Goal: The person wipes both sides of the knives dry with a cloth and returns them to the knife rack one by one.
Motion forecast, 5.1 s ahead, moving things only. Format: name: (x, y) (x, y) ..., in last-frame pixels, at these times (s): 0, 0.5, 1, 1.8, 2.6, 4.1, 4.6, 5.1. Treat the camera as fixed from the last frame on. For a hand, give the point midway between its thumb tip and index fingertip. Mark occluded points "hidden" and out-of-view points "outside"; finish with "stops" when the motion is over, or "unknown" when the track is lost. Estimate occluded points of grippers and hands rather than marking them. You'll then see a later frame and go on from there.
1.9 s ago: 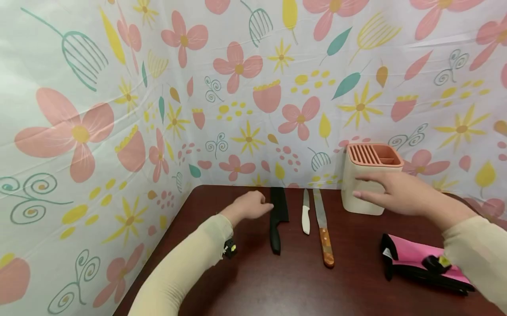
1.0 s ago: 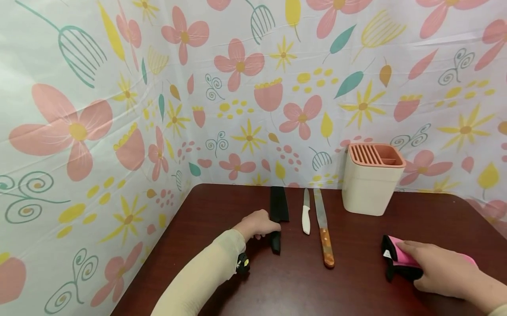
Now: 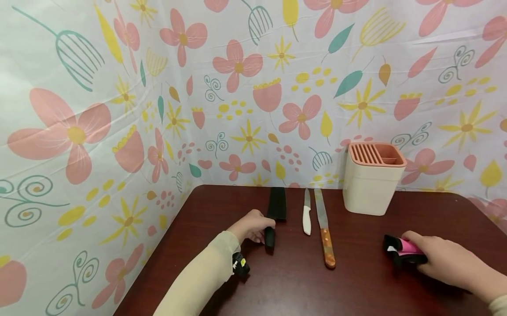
black cleaver knife: (275, 216) (274, 212) (275, 208) (277, 208) (289, 202) (295, 199) (294, 203) (295, 207)
left hand: (279, 227) (280, 217) (280, 212) (284, 211) (299, 210) (304, 206) (304, 209) (307, 211)
right hand: (417, 252) (424, 237) (408, 207) (361, 168) (325, 151) (310, 171) (310, 188) (314, 201)

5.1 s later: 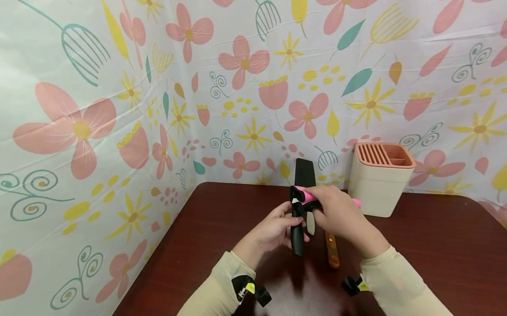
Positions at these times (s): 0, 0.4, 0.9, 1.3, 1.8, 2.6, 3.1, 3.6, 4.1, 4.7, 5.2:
black cleaver knife: (299, 207) (301, 210) (303, 211) (308, 214) (320, 218) (318, 217) (306, 212) (301, 209) (301, 209) (307, 208) (324, 219)
left hand: (312, 211) (314, 213) (316, 217) (320, 221) (330, 229) (329, 224) (320, 217) (314, 214) (314, 214) (318, 214) (334, 229)
right hand: (319, 201) (320, 208) (320, 212) (340, 199) (350, 178) (334, 187) (321, 196) (313, 207) (315, 210) (339, 197) (360, 178)

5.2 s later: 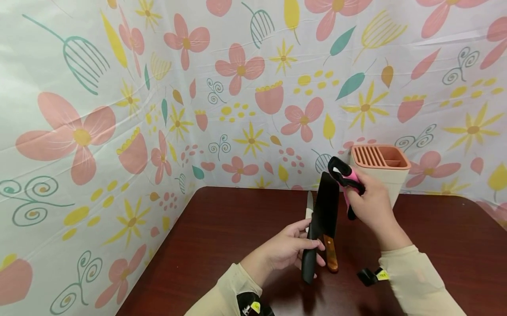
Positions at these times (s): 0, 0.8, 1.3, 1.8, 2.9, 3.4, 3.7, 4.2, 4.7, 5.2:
black cleaver knife: (321, 221) (318, 223) (305, 216) (298, 212) (298, 209) (291, 197) (292, 197) (290, 199) (288, 203) (286, 204)
left hand: (330, 230) (328, 231) (317, 220) (310, 221) (307, 215) (300, 208) (300, 209) (299, 207) stops
right hand: (355, 179) (335, 190) (317, 200) (307, 210) (309, 204) (308, 212) (307, 214) (305, 220) (301, 230) (302, 236)

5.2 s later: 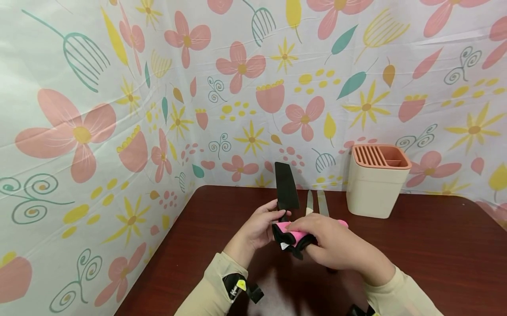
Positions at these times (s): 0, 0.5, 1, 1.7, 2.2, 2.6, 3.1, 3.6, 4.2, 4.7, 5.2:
black cleaver knife: (287, 203) (287, 201) (289, 199) (290, 197) (289, 199) (285, 201) (285, 201) (282, 200) (284, 199) (286, 197) (275, 195)
right hand: (302, 235) (308, 239) (312, 207) (305, 213) (304, 218) (299, 227) (303, 232) (304, 231) (303, 233) (301, 235) (297, 241)

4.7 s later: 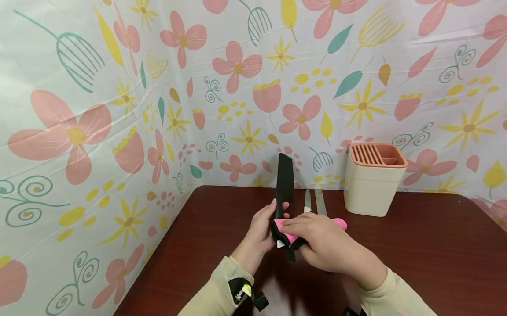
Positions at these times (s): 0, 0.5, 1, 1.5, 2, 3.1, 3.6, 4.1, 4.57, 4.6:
black cleaver knife: (284, 197) (273, 195) (268, 195) (270, 191) (273, 192) (278, 195) (277, 195) (272, 181) stops
left hand: (289, 201) (285, 204) (288, 205) (287, 203) (291, 203) (299, 210) (295, 207) stops
right hand: (299, 234) (295, 240) (303, 229) (318, 201) (307, 153) (291, 164) (285, 182) (277, 195) (279, 201) (279, 201)

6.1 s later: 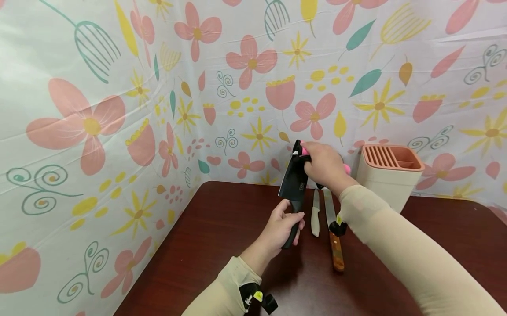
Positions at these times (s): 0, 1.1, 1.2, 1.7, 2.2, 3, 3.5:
black cleaver knife: (293, 192) (290, 193) (290, 193) (290, 180) (290, 194) stops
right hand: (313, 152) (299, 182) (298, 186) (296, 197) (300, 184) (309, 151) (303, 159)

